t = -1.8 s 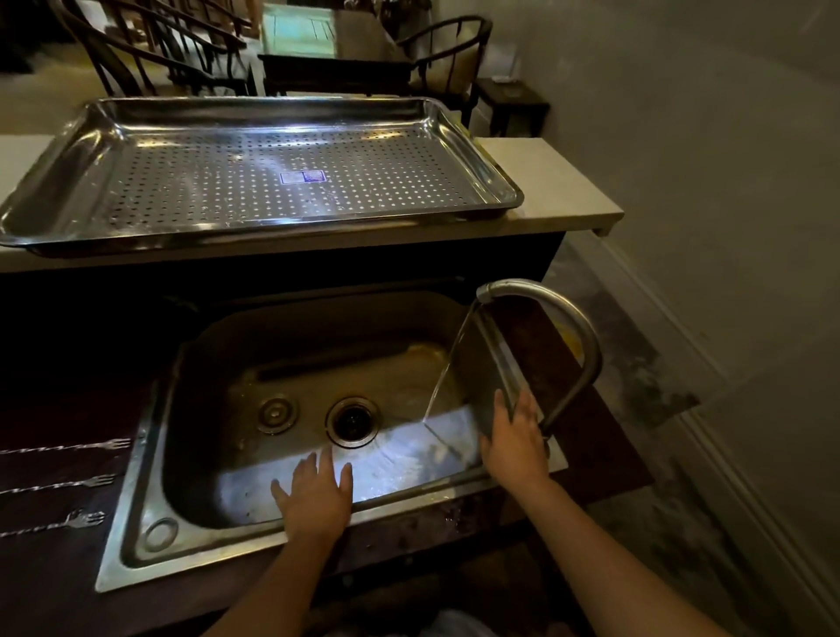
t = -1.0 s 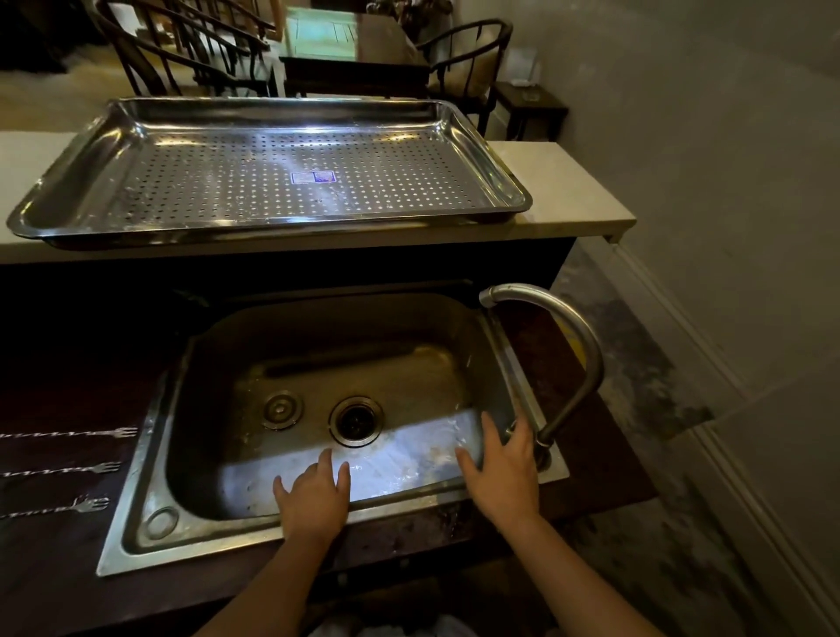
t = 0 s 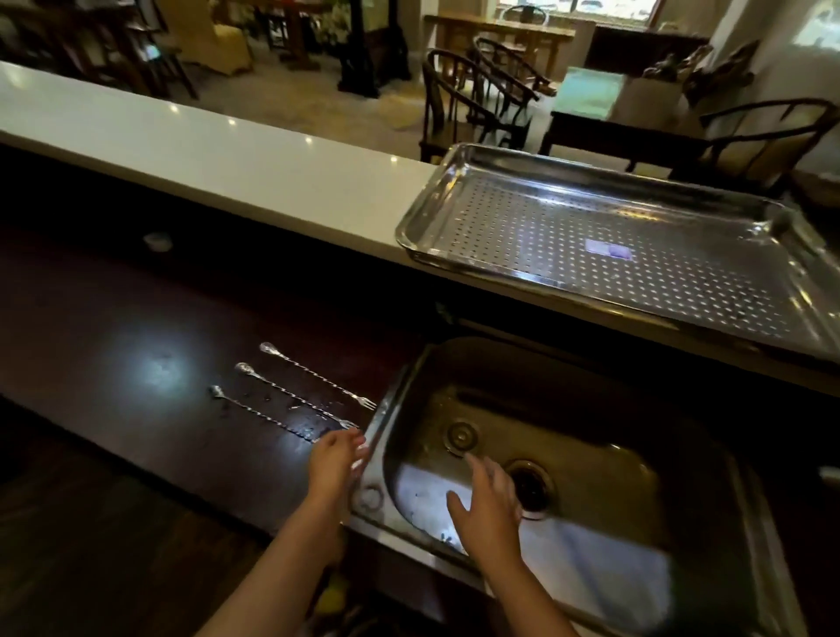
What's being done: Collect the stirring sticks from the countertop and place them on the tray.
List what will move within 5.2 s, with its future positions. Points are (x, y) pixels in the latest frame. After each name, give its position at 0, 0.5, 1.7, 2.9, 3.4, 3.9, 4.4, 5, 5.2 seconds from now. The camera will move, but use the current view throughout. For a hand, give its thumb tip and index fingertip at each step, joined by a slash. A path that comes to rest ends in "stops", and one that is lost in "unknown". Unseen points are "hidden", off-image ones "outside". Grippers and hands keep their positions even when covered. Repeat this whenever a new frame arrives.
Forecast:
twisted metal stirring stick: (318, 376) (318, 376) (309, 406) (314, 407) (314, 398) (311, 380) (316, 319) (410, 214) (465, 204)
twisted metal stirring stick: (297, 397) (297, 397) (309, 408) (315, 412) (319, 405) (316, 387) (326, 327) (421, 225) (470, 216)
twisted metal stirring stick: (270, 419) (270, 419) (308, 410) (313, 413) (317, 407) (315, 388) (323, 326) (413, 226) (464, 214)
left hand: (351, 439)/(365, 432) (242, 404)/(257, 410) (290, 398)/(294, 392) (291, 395)/(294, 393) (312, 385)/(314, 381) (312, 364)/(317, 364) (321, 310)/(328, 307) (422, 221)/(430, 212) (471, 214)/(485, 207)
right hand: (450, 486)/(468, 449) (331, 426)/(361, 381) (319, 405)/(322, 402) (322, 419)/(321, 420) (313, 420)/(312, 411) (311, 384)/(301, 392) (304, 343)/(294, 334) (410, 257)/(401, 248) (463, 249)/(458, 244)

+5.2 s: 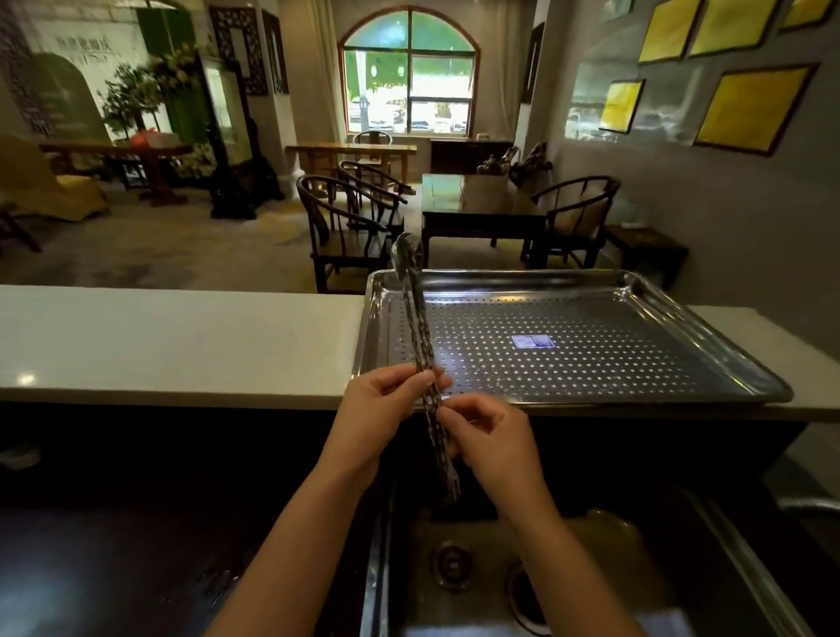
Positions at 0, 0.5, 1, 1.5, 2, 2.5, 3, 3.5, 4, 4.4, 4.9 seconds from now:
twisted metal stirring stick: (428, 370) (534, 320) (479, 345) (476, 352) stops
twisted metal stirring stick: (427, 370) (443, 333) (435, 311) (434, 323) (440, 328) (462, 321) (512, 318) (525, 349) stops
twisted metal stirring stick: (424, 373) (444, 337) (431, 316) (429, 325) (437, 331) (455, 333) (452, 336) (450, 334) (453, 334) (453, 335) (491, 327)
left hand: (431, 373)/(445, 367) (444, 319)/(455, 315) (430, 293)/(437, 292) (432, 305)/(437, 304) (442, 314)/(447, 313) (458, 314)/(463, 314) (456, 318)/(460, 321) (452, 316)/(456, 317) (455, 317)/(462, 317) (457, 316)/(460, 319) (489, 309)/(483, 302)
right hand: (433, 408)/(432, 409) (532, 341)/(532, 342) (485, 344)/(488, 350) (478, 353)/(482, 359) (464, 327)/(463, 333) (475, 344)/(477, 344) (512, 328)/(509, 328) (531, 348)/(529, 352) (534, 357)/(529, 363) (505, 339)/(509, 342) (493, 359)/(501, 359)

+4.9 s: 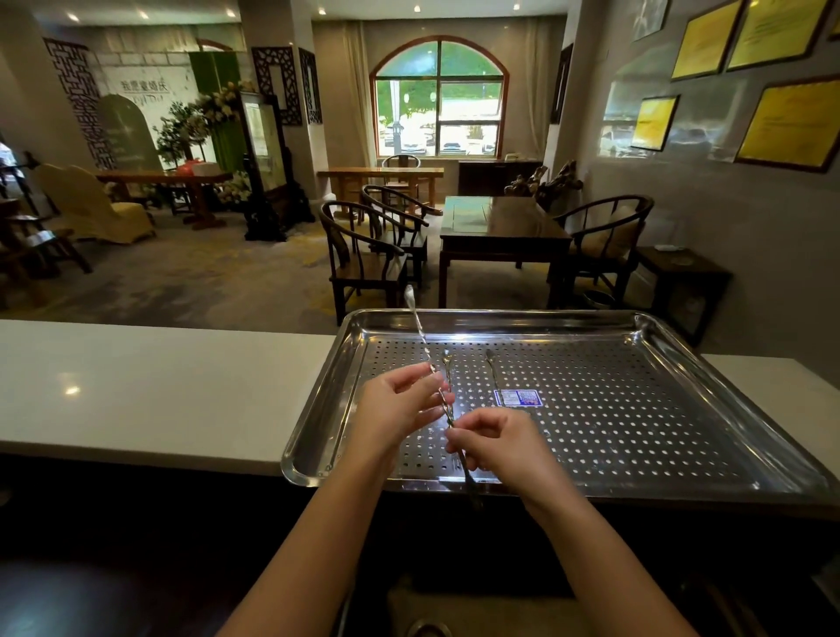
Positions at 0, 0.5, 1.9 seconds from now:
twisted metal stirring stick: (442, 397) (540, 359) (560, 412)
left hand: (441, 374)/(437, 363) (539, 331)/(542, 332) (558, 400)/(555, 406)
right hand: (443, 436)/(447, 441) (535, 390)/(541, 394) (573, 428)/(573, 426)

